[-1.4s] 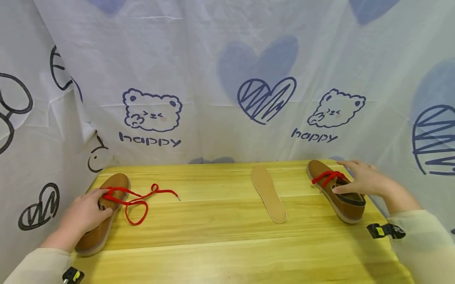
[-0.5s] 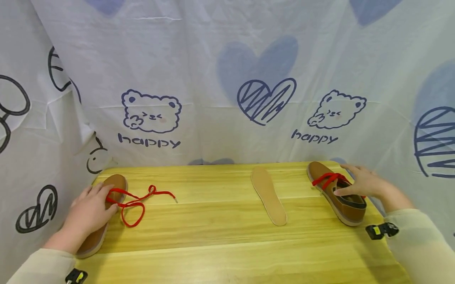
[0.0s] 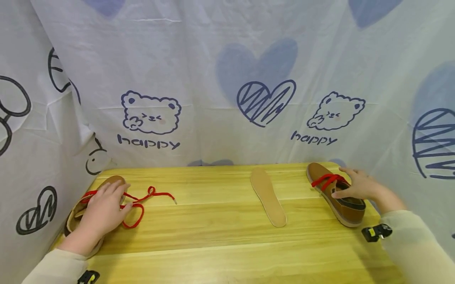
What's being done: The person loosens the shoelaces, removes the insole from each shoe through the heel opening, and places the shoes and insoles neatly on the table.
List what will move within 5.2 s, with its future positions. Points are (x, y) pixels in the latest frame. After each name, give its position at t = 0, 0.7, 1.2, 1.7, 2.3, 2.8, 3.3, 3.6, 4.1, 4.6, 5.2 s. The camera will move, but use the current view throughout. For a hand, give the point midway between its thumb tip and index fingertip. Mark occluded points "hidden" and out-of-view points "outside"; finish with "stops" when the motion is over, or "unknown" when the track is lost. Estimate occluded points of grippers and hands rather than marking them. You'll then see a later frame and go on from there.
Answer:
brown leather shoe: (336, 195) (336, 195) (336, 195) (334, 195) (333, 195) (332, 196) (330, 199) (327, 199) (322, 199) (312, 198) (303, 200)
red shoelace: (327, 180) (327, 180) (327, 180) (325, 181) (325, 180) (325, 181) (323, 183) (321, 183) (314, 182) (304, 184) (295, 187)
left hand: (136, 192) (159, 194) (171, 199) (179, 199) (193, 200) (201, 202) (207, 202) (211, 201) (217, 199) (227, 194) (238, 184)
right hand: (329, 180) (327, 183) (325, 183) (325, 183) (325, 184) (326, 185) (324, 187) (322, 187) (314, 188) (303, 188) (294, 191)

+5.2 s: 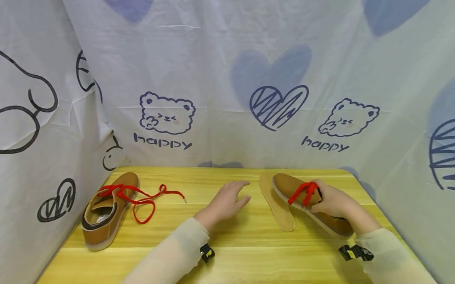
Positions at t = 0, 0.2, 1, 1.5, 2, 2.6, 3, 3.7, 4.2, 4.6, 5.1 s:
brown leather shoe: (313, 205) (310, 206) (295, 208) (289, 211) (281, 212) (264, 211) (252, 214) (243, 225) (240, 227) stops
red shoelace: (305, 191) (302, 192) (288, 196) (281, 200) (273, 203) (259, 205) (247, 211) (238, 222) stops
left hand: (248, 186) (251, 184) (260, 179) (261, 192) (253, 195) (239, 199) (228, 205) (219, 217) stops
right hand: (304, 196) (301, 196) (286, 199) (280, 201) (272, 203) (258, 205) (247, 209) (238, 219) (234, 223) (239, 218) (252, 218)

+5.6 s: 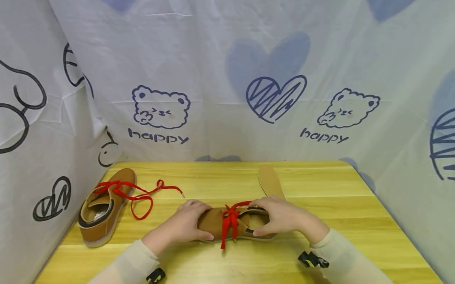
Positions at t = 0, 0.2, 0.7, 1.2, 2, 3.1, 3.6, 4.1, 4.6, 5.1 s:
red shoelace: (230, 219) (230, 219) (230, 220) (230, 222) (230, 218) (231, 216) (232, 220) (228, 198) (228, 211) (228, 215)
right hand: (247, 215) (247, 214) (235, 200) (228, 208) (229, 200) (227, 199) (228, 208) (218, 155) (222, 181) (228, 204)

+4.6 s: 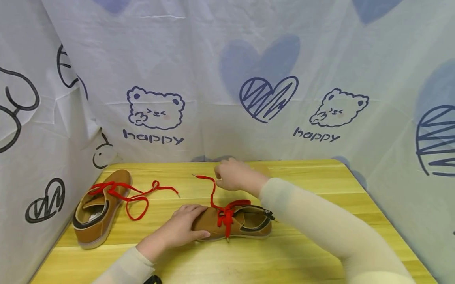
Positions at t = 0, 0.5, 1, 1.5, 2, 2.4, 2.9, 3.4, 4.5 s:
red shoelace: (223, 210) (223, 213) (223, 215) (222, 214) (229, 198) (227, 208) (223, 212) (224, 204) (221, 201)
right hand: (217, 180) (223, 202) (226, 223) (225, 209) (228, 134) (224, 184) (224, 204) (223, 185) (224, 167)

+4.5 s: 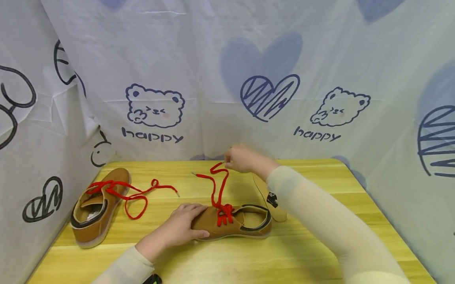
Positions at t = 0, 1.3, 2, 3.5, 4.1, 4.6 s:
red shoelace: (221, 200) (223, 205) (228, 203) (228, 191) (232, 191) (240, 180)
right hand: (224, 166) (229, 198) (238, 184) (226, 175) (236, 169) (257, 137)

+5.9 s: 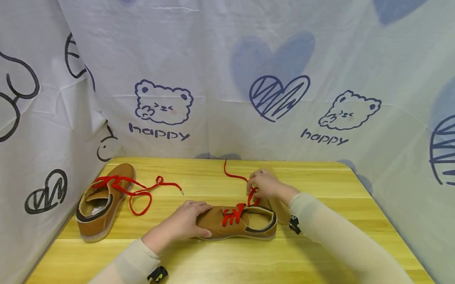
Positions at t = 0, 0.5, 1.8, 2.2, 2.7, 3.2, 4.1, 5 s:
red shoelace: (242, 204) (240, 204) (254, 171) (253, 179) (246, 189) (243, 193) (238, 199) (237, 200)
right hand: (248, 192) (246, 189) (270, 110) (259, 122) (242, 148) (236, 162) (245, 180) (255, 204)

